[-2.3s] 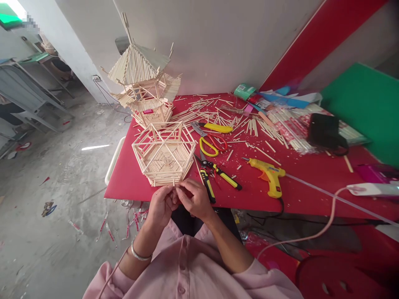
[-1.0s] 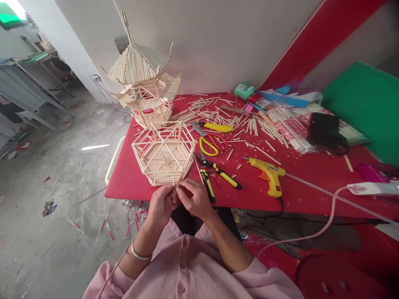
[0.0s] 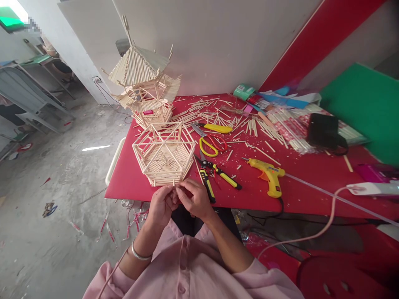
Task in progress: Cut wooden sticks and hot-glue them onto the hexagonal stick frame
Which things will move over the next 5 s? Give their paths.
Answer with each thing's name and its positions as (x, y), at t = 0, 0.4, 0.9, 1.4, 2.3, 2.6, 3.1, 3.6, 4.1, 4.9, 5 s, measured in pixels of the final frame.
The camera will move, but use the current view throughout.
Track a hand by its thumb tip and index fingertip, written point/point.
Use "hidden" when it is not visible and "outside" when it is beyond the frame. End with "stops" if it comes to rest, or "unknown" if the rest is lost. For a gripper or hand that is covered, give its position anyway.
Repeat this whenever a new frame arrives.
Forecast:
right hand: (178, 189)/(175, 188) (179, 189)/(175, 188) (179, 189)/(175, 188) (179, 189)/(175, 188) (179, 189)/(175, 188) (178, 190)/(175, 188) (178, 190)/(175, 188) (179, 189)/(175, 188) (179, 189)/(175, 188) (189, 191)/(182, 188) (194, 197)/(186, 192)

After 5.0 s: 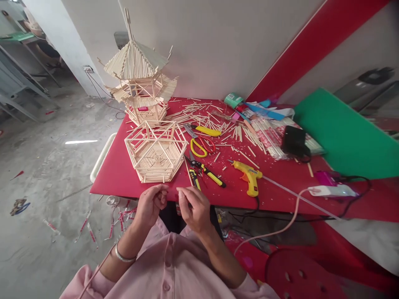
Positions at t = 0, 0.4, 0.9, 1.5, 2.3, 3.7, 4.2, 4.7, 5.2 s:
short wooden stick: hidden hidden hidden hidden hidden (185, 195) (252, 130) hidden hidden
left hand: (162, 185)/(168, 187) (170, 192)/(173, 194) (183, 193)/(185, 195) (188, 187)/(188, 190) (189, 182)/(192, 181) (170, 191)/(173, 190) (191, 185)/(196, 186) (193, 178)/(196, 180) (192, 182)/(194, 186)
right hand: (182, 193)/(175, 189) (225, 183)/(222, 179) (218, 183)/(218, 179) (195, 187)/(194, 177) (226, 145)/(221, 143) (199, 198)/(193, 192) (246, 136)/(246, 146) (247, 152)/(248, 154) (251, 151)/(250, 150)

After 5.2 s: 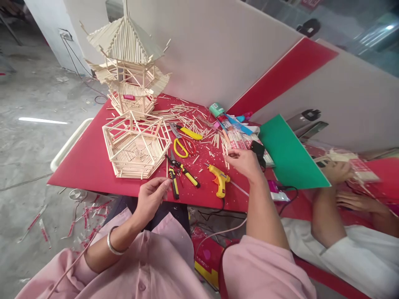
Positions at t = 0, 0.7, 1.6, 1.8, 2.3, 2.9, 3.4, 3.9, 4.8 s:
short wooden stick: hidden (140, 192) (141, 189) (132, 188) (135, 185) (135, 193) (134, 192) (132, 183) (134, 181)
short wooden stick: (226, 159) (146, 195) (148, 192) (182, 165) (195, 140) hidden hidden hidden hidden
left hand: (170, 181)/(171, 184) (136, 185)/(136, 187) (134, 186)/(136, 187) (127, 183)/(130, 185) (129, 183)/(130, 183) (133, 190)/(133, 193) (124, 190)/(127, 193) (127, 182)/(130, 191) (126, 179)/(128, 189)
right hand: (224, 157)/(223, 156) (148, 199)/(143, 194) (154, 194)/(152, 189) (195, 172)/(195, 167) (194, 145)/(197, 140) (140, 194)/(137, 192) (143, 192)/(142, 193) (148, 185)/(148, 184) (151, 182)/(148, 180)

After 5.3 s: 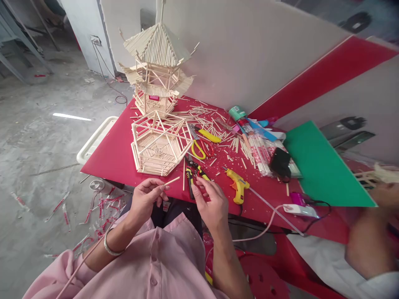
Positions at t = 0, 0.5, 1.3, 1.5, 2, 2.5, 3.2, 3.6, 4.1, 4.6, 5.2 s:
short wooden stick: (168, 183) (207, 173) hidden hidden hidden hidden hidden hidden hidden hidden hidden
long wooden stick: hidden hidden hidden hidden (193, 178) (169, 184) (161, 179) stops
left hand: (165, 185)/(161, 185) (203, 184)/(200, 183) (197, 182)/(201, 185) (194, 181)/(197, 184) (177, 195)/(179, 184) (154, 178)/(156, 185) (153, 176)/(153, 183) stops
right hand: (195, 187)/(196, 178) (212, 166)/(203, 170) (197, 117)/(195, 118) (206, 113)/(205, 115) (218, 184)/(212, 180) (184, 189)/(182, 185) (171, 183)/(168, 181) (169, 183)/(168, 181) (167, 181)/(170, 182) stops

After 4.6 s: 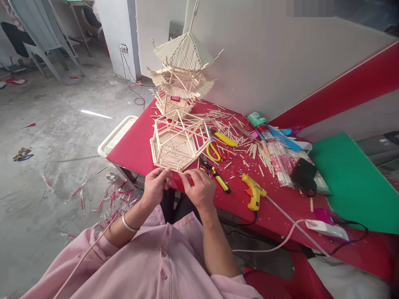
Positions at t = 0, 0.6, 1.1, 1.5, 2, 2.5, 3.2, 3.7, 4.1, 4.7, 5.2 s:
black and yellow wire-stripper pliers: (210, 169) (210, 169) (210, 169) (210, 169) (210, 169) (210, 169) (210, 169) (210, 171) (236, 187) (241, 202) (229, 193)
long wooden stick: (177, 172) (177, 172) (177, 172) (177, 172) (177, 172) (177, 176) (204, 185) (205, 175) (219, 163) (237, 161) (248, 172)
left hand: (171, 168)/(170, 176) (171, 168)/(170, 175) (171, 167)/(170, 175) (171, 167)/(170, 176) (172, 168)/(169, 175) (175, 183)/(170, 188) (185, 190)/(191, 192) (196, 188)/(194, 188) (212, 173)/(209, 175) (226, 174)/(223, 174) (228, 182)/(226, 187)
right hand: (183, 174)/(184, 176) (183, 174)/(184, 175) (183, 174)/(185, 175) (183, 174)/(185, 176) (183, 174)/(184, 176) (183, 179)/(185, 180) (215, 190)/(218, 178) (207, 185)/(213, 182) (244, 190)/(218, 192) (235, 221)/(229, 206) (227, 212)/(236, 186)

